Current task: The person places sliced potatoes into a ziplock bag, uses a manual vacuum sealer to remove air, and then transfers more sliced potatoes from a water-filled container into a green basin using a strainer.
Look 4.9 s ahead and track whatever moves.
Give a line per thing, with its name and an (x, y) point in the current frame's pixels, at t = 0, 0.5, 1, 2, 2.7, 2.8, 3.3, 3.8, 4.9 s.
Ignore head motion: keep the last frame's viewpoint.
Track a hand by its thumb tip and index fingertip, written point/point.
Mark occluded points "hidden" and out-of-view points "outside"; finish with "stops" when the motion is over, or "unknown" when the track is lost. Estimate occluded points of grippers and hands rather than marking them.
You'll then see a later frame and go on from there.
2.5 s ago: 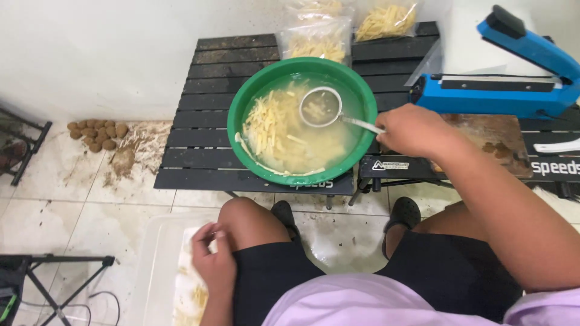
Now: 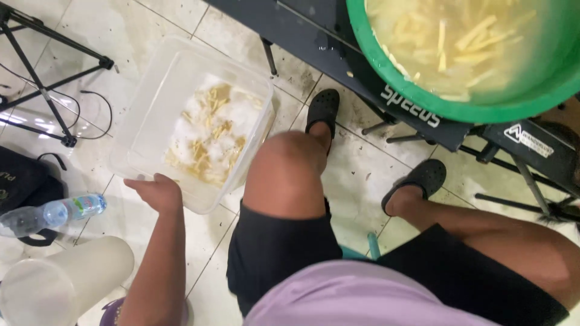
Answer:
metal strainer with long handle: hidden hidden (287, 88) hidden (200, 147) (202, 146) (185, 144) (198, 134) (238, 124)
scoop of sliced potato strips: hidden hidden hidden hidden (176, 149) (177, 148) (159, 147) (166, 129) (208, 109)
left hand: (158, 177)/(123, 178) (161, 166)/(128, 172) (158, 168)/(131, 175) (152, 167)/(136, 174) (150, 170)/(137, 175) (150, 170)/(136, 175) (139, 167)/(134, 174) (152, 163)/(137, 175) (160, 172)/(133, 179)

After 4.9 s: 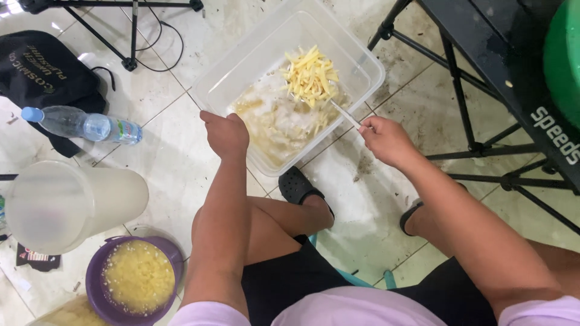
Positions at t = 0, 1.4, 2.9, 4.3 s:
left hand: (230, 122)/(202, 117) (234, 120)/(206, 118) (235, 124)/(205, 119) (243, 122)/(207, 119)
right hand: (364, 131)/(361, 132) (357, 134)/(353, 135) (350, 135)/(347, 139) (353, 132)/(351, 134)

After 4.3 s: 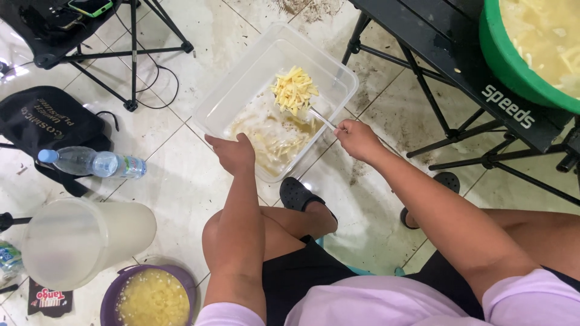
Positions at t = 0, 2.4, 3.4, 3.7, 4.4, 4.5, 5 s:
metal strainer with long handle: (312, 109) hidden hidden outside (297, 88) (296, 87) (284, 113)
scoop of sliced potato strips: (294, 89) (568, 27) (568, 27) (568, 27) hidden hidden hidden

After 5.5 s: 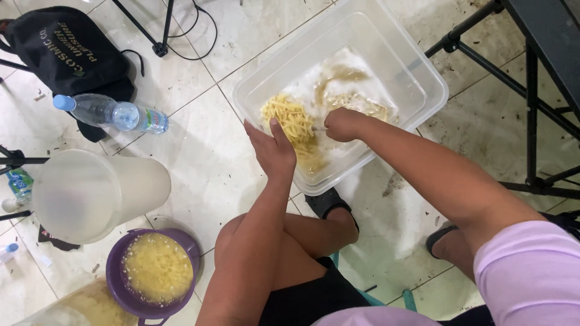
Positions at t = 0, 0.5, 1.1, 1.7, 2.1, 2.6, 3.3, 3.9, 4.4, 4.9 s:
metal strainer with long handle: (315, 129) (317, 126) (320, 128) (322, 127) (334, 124) (357, 117) (382, 127) stops
scoop of sliced potato strips: (290, 120) (288, 114) (287, 114) (288, 114) (301, 115) (321, 94) (357, 92) (359, 90) stops
right hand: (330, 132)/(336, 135) (340, 132)/(341, 135) (346, 134)/(347, 136) (349, 134)/(345, 135) (368, 130)/(360, 129) (393, 131)/(386, 128) (407, 151)/(403, 155) (404, 149)/(401, 149) stops

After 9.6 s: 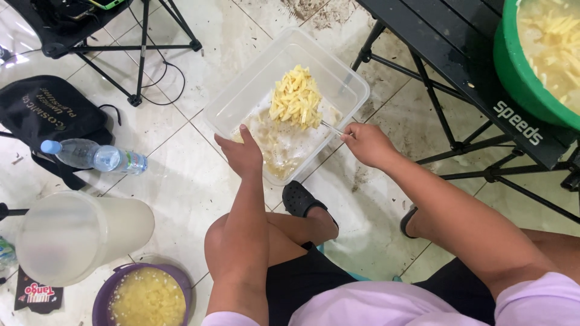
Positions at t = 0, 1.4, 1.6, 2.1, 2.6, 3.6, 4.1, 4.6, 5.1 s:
metal strainer with long handle: (323, 123) (335, 104) (388, 65) outside outside outside outside outside outside
scoop of sliced potato strips: (295, 97) (301, 73) (341, 17) outside outside outside stops
right hand: (345, 138)/(344, 138) (363, 120)/(360, 121) (427, 85)/(422, 91) outside outside outside outside outside outside

